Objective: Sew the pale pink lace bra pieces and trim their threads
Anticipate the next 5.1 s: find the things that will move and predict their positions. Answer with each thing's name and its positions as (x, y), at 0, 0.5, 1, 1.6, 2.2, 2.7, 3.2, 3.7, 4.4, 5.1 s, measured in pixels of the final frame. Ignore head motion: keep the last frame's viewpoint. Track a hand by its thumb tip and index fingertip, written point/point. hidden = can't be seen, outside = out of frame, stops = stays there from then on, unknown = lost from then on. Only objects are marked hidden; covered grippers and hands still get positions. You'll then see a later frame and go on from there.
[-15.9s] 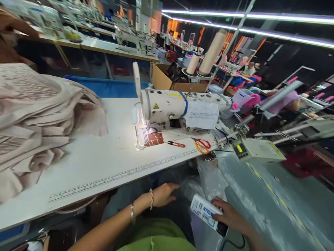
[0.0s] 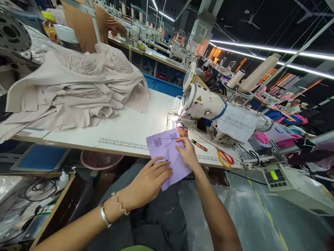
purple paper with QR codes: (170, 156) (152, 139) (154, 138) (151, 134) (151, 134) (151, 134) (151, 134) (151, 134) (156, 137) (159, 140)
black smartphone: (201, 125) (204, 125) (205, 130) (156, 145) (156, 148) (155, 148) (156, 148) (155, 148) (140, 162) (151, 150)
translucent plastic bag: (215, 215) (212, 196) stops
left hand: (163, 174)/(171, 173) (166, 165)/(168, 153) (169, 166)/(169, 151) (146, 139)/(158, 142) (146, 139)/(157, 142) (145, 139)/(158, 142) (146, 139)/(157, 141) (145, 138)/(157, 140) (123, 147)/(147, 150) (137, 139)/(152, 140)
right hand: (177, 147)/(177, 144) (196, 126)/(206, 126) (200, 136)/(210, 135) (150, 162)/(165, 144) (160, 159)/(168, 148) (153, 169)/(152, 152) (157, 159)/(157, 140) (166, 145)/(158, 136) (159, 146)/(155, 137) (161, 148)/(156, 139)

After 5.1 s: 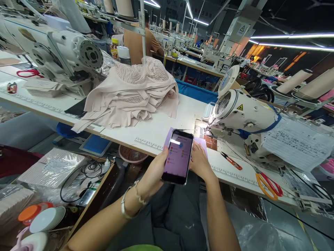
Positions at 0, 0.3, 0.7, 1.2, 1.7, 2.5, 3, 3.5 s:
black smartphone: (178, 157) (184, 151) (185, 152) (185, 153) (184, 151) (186, 153) stops
left hand: (168, 144)/(181, 147) (179, 141)/(187, 145) (180, 143)/(188, 147) (181, 143)/(188, 147) (178, 141)/(186, 146) (181, 144)/(188, 148) stops
right hand: (187, 155)/(182, 145) (192, 156)/(185, 143) (196, 149)/(190, 152) (193, 152)/(190, 150) (183, 163)/(191, 146) (187, 155)/(190, 147) (190, 153)/(191, 146) (189, 148)/(193, 143)

